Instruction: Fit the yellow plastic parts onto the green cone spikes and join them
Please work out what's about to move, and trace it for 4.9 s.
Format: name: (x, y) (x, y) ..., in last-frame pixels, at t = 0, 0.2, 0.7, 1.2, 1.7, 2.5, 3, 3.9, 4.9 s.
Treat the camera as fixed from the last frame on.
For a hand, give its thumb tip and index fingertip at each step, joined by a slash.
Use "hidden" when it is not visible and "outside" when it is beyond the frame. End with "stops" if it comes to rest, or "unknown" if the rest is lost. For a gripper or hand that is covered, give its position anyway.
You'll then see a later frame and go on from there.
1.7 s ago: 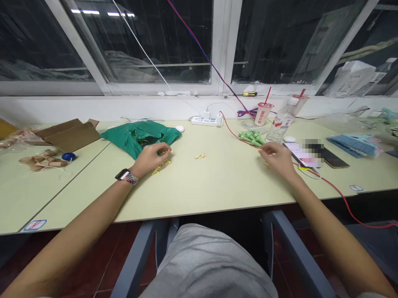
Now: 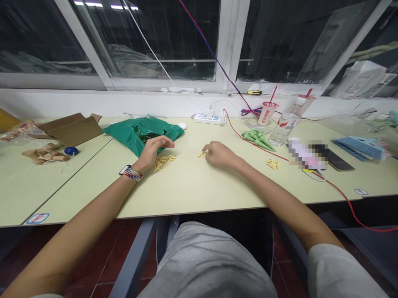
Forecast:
small yellow plastic pin: (205, 153) (208, 153) (209, 153) (203, 146) (203, 152) (200, 153) (202, 150) (201, 151) (174, 150)
left hand: (167, 140)/(173, 146) (171, 140)/(175, 148) (171, 139)/(177, 150) (205, 149)/(205, 147) (202, 154)/(201, 156) (201, 148)/(192, 158) (201, 147)/(197, 154) (202, 150)/(199, 152) (176, 149)/(176, 150)
right hand: (208, 156)/(203, 153) (211, 156)/(208, 156) (214, 155)/(209, 154) (206, 147)/(206, 147) (204, 151)/(206, 151) (201, 156)/(203, 154) (202, 153)/(206, 150) (203, 153)/(205, 152) (275, 152)/(274, 153)

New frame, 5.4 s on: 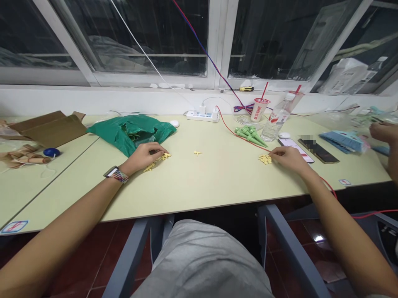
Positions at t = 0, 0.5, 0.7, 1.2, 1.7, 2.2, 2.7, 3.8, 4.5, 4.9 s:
small yellow plastic pin: (197, 152) (197, 152) (197, 152) (196, 153) (195, 154) (189, 145) (191, 146) (186, 144) (186, 144) (190, 144)
left hand: (167, 152)/(168, 156) (168, 152)/(169, 155) (168, 149)/(169, 152) (172, 145)/(175, 147) (186, 146)/(190, 148) (192, 148)/(191, 141) (190, 149)/(190, 150) (185, 136)/(176, 155) (193, 145)/(187, 146) (194, 147)/(190, 142)
right hand: (272, 155)/(269, 157) (257, 147)/(253, 146) (217, 151)/(214, 150) (197, 151)/(195, 154) (194, 159)/(193, 159) (187, 140)/(192, 146) (188, 141)/(194, 146) (183, 144)/(190, 142) (188, 143)/(192, 143) (188, 141)/(193, 141)

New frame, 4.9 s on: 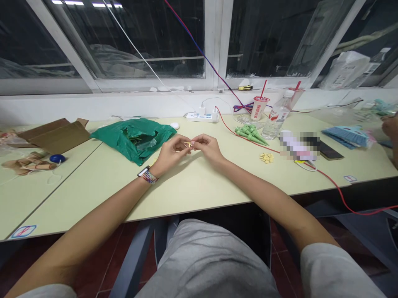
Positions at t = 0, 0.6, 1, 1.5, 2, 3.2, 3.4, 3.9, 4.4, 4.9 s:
small yellow plastic pin: (190, 145) (189, 146) (186, 144) (163, 144) (167, 156) hidden hidden hidden hidden hidden
green cone spike: hidden hidden hidden hidden hidden hidden hidden (259, 136) (196, 136) (193, 140)
left hand: (195, 148)/(190, 143) (192, 145)/(190, 146) (186, 138)/(185, 150) (166, 144)/(166, 144) (168, 154)/(168, 156) (180, 154)/(184, 158) (173, 146)/(179, 154) (167, 140)/(172, 147) (196, 137)/(197, 139) (191, 140)/(193, 136)
right hand: (189, 142)/(193, 142) (188, 144)/(192, 143) (187, 145)/(191, 143) (243, 146)/(243, 147) (268, 152)/(268, 154) (265, 146)/(259, 144) (264, 138)/(263, 135) (260, 138)/(259, 135) (194, 141)/(200, 136) (190, 147)/(195, 141)

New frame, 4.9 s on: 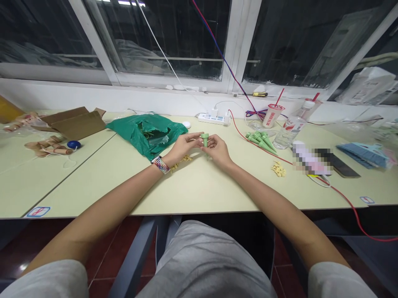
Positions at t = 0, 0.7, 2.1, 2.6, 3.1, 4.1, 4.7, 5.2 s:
green cone spike: (205, 140) (202, 139) (195, 137) (198, 141) (199, 142) (202, 147) (196, 141) (198, 141)
small yellow plastic pin: hidden hidden (195, 158) (205, 142) (206, 141) (203, 146) (199, 142) (202, 141)
left hand: (203, 140)/(205, 136) (201, 139)/(203, 132) (197, 139)/(196, 128) (199, 143)/(198, 135) (201, 144)/(199, 137) (204, 149)/(198, 143) (199, 141)/(196, 135) (202, 144)/(198, 135)
right hand: (201, 147)/(206, 142) (201, 146)/(202, 147) (199, 157)/(198, 160) (206, 144)/(206, 143) (207, 143)/(206, 141) (204, 147)/(205, 147) (249, 146)/(245, 147) (278, 162)/(277, 162)

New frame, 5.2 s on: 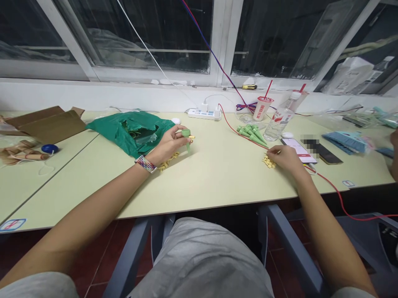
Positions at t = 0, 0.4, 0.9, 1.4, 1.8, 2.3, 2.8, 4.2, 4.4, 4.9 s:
green cone spike: (187, 138) (189, 138) (188, 140) (190, 143) (192, 142) (192, 143) (192, 144) (194, 142) (194, 143) (196, 145)
small yellow plastic pin: (192, 138) (192, 139) (193, 139) (194, 142) (196, 142) (196, 143) (197, 144) (199, 143) (199, 143) (200, 145)
small yellow plastic cap: (267, 155) (256, 141) (197, 139) (198, 142) (199, 142) (200, 143) (200, 144) hidden hidden hidden
left hand: (192, 141)/(187, 132) (193, 141)/(189, 132) (193, 141)/(187, 134) (196, 144)/(190, 136) (198, 145)/(191, 136) (200, 146)/(194, 136) (200, 147)/(195, 137) (202, 147)/(197, 137) (203, 148)/(196, 137) (201, 149)/(199, 140)
right hand: (269, 154)/(267, 155) (258, 142)/(256, 142) (199, 141)/(199, 142) (202, 142)/(200, 145) (199, 143)/(199, 144) (199, 141)/(202, 149) (201, 141)/(204, 150) (200, 139)/(206, 149) (200, 140)/(204, 150) (202, 135)/(205, 150)

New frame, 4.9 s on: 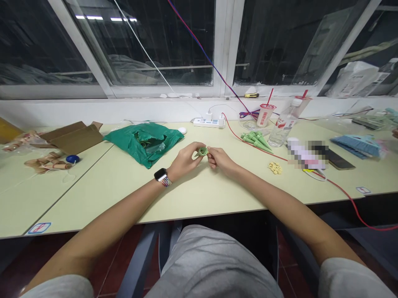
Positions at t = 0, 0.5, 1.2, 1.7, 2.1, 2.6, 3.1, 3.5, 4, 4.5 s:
green cone spike: (203, 152) (202, 153) (201, 152) (197, 147) (202, 152) (208, 132) (208, 131) (208, 131) (208, 131) hidden
small yellow plastic pin: (206, 152) (206, 151) (206, 151) (201, 147) hidden hidden hidden (211, 129) (211, 129) hidden
green cone spike: hidden hidden hidden hidden hidden hidden hidden hidden (251, 134) (194, 141)
left hand: (207, 156)/(205, 147) (210, 155)/(204, 147) (207, 154)/(203, 147) (204, 148)/(196, 144) (200, 146)/(192, 138) (193, 148)/(191, 143) (194, 150)/(193, 145) (194, 149)/(194, 146) (194, 146)/(194, 143) (199, 146)/(196, 133)
right hand: (208, 142)/(211, 156) (206, 146)/(211, 156) (208, 145)/(212, 156) (200, 160)/(205, 154) (209, 158)/(207, 156) (210, 138)/(210, 138) (210, 138)/(210, 139) (250, 139)/(253, 132) (251, 138)/(253, 133) (190, 139)/(194, 135)

